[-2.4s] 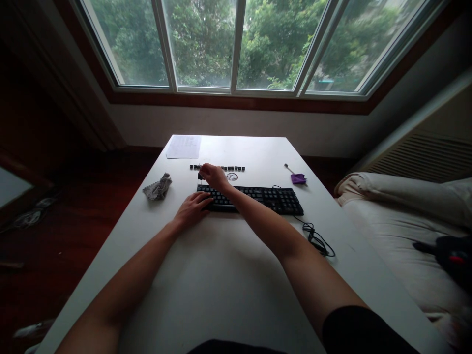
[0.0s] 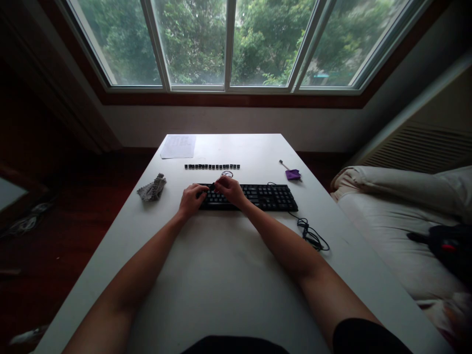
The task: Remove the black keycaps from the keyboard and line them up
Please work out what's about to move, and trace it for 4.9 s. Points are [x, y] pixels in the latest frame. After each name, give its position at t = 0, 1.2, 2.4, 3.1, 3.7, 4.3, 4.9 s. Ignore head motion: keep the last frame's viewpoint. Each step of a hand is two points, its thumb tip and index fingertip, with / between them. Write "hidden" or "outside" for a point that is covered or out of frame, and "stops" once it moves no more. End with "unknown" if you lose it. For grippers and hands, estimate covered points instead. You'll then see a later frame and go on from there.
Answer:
black keycap puller: [212, 187] [222, 185] [223, 185] [223, 183] [212, 181] [199, 176] [202, 181]
black keycap: [206, 190] hidden [179, 168] stops
left hand: [205, 193]/[209, 190] [202, 195]/[203, 190] [180, 171]/[181, 168] [181, 171]/[180, 163] [193, 187]/[194, 184] [195, 190]/[195, 185] [195, 190]/[196, 185]
right hand: [215, 185]/[217, 186] [224, 181]/[225, 184] [223, 183]/[224, 186] [224, 182]/[225, 185] [213, 180]/[213, 178] [199, 177]/[197, 175] [204, 183]/[204, 182]

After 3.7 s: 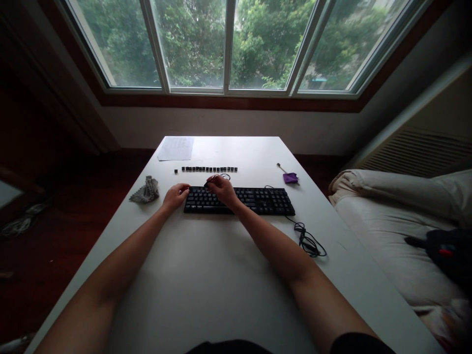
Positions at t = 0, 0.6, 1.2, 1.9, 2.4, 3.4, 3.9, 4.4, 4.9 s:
black keycap puller: [207, 185] [194, 179] [197, 185] [201, 185] [203, 187] [209, 186] [209, 186] [210, 186] [210, 182]
black keycap: hidden hidden hidden [193, 189] [195, 192] [180, 178] [180, 171] stops
left hand: [188, 190]/[190, 187] [190, 193]/[191, 188] [190, 193]/[191, 188] [193, 194]/[194, 189] [195, 195]/[199, 191] [181, 178]/[183, 176] [181, 172]/[183, 170] stops
right hand: [208, 184]/[208, 182] [194, 180]/[192, 179] [199, 186]/[199, 185] [203, 186]/[204, 187] [204, 189]/[205, 190] [210, 189]/[212, 190] [210, 188]/[212, 189] [210, 189]/[211, 190] [211, 185]/[213, 185]

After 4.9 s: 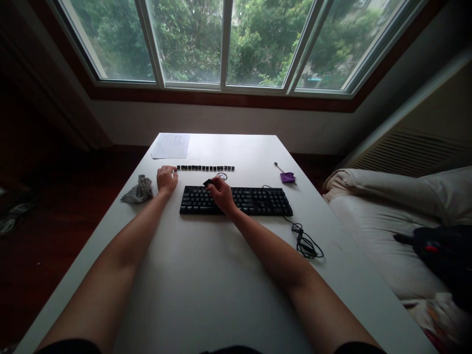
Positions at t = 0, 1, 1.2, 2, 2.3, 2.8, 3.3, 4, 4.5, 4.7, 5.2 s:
black keycap puller: [206, 183] [199, 181] [195, 178] [188, 183] [195, 184] [201, 186] [200, 189] [204, 190] stops
black keycap: hidden hidden hidden hidden [187, 189] [191, 190] [192, 192] [175, 178] [178, 169] stops
left hand: [175, 173]/[177, 169] [188, 198]/[191, 187] [187, 199]/[191, 189] [186, 198]/[189, 189] [187, 198]/[189, 189] [189, 196]/[192, 188] [191, 196]/[195, 191] [177, 180]/[179, 175] [179, 171]/[181, 168] [179, 172]/[180, 168] [178, 171]/[178, 167]
right hand: [208, 186]/[209, 186] [201, 182]/[199, 179] [196, 179]/[195, 176] [190, 185]/[189, 184] [197, 187]/[198, 185] [201, 190]/[203, 188] [200, 194]/[202, 192] [204, 194]/[208, 193] stops

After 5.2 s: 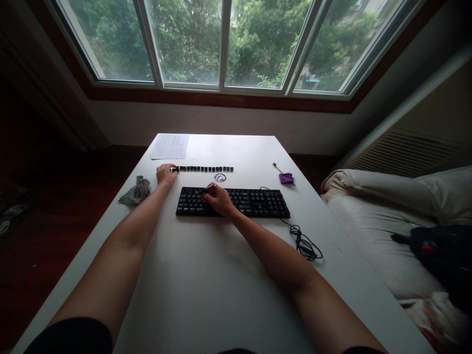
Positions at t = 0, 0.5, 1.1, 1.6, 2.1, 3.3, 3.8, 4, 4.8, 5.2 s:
black keycap: hidden hidden hidden hidden hidden [194, 189] [193, 192] [194, 191] [179, 181] [179, 172]
left hand: [176, 172]/[176, 168] [175, 172]/[175, 169] [176, 172]/[178, 169] [175, 173]/[176, 169] [183, 189]/[185, 187] [190, 197]/[191, 192] [193, 197]/[196, 191] [193, 195]/[198, 191] [180, 183]/[182, 179] [181, 175]/[182, 172]
right hand: [204, 195]/[206, 194] [204, 195]/[206, 194] [204, 196]/[206, 194] [207, 188]/[208, 188] [208, 180]/[208, 181] [206, 181]/[207, 184] [203, 187]/[204, 189] [203, 188]/[205, 191] [209, 185]/[210, 188] [210, 185]/[210, 188]

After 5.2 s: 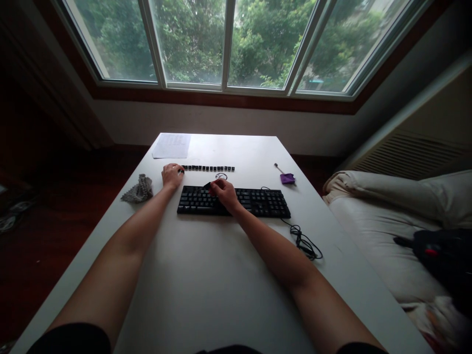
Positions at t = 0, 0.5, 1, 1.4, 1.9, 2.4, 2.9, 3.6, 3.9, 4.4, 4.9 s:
black keycap: hidden hidden hidden hidden hidden [202, 188] [204, 185] [190, 179] [181, 177] [186, 170] [185, 170]
left hand: [182, 173]/[184, 171] [183, 171]/[185, 168] [185, 173]/[187, 170] [182, 180]/[185, 179] [186, 182]/[188, 181] [187, 181]/[190, 180] [204, 189]/[208, 185] [191, 180]/[193, 176] [183, 178]/[183, 175] [186, 172]/[188, 170] [186, 171]/[188, 167]
right hand: [211, 183]/[212, 186] [211, 184]/[211, 187] [214, 179]/[214, 179] [209, 178]/[209, 179] [199, 183]/[201, 184] [213, 180]/[214, 182] [215, 180]/[216, 183] [214, 183]/[215, 186] stops

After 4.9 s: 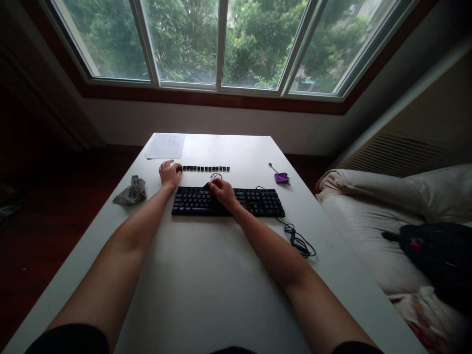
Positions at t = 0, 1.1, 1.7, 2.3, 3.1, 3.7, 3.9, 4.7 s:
black keycap: hidden hidden hidden [197, 187] [186, 181] [184, 174] [183, 171] [184, 170]
left hand: [180, 172]/[182, 168] [187, 185]/[191, 185] [188, 187]/[191, 186] [198, 192]/[201, 186] [188, 181]/[190, 178] [184, 176]/[185, 174] [183, 173]/[185, 171] [185, 171]/[187, 169]

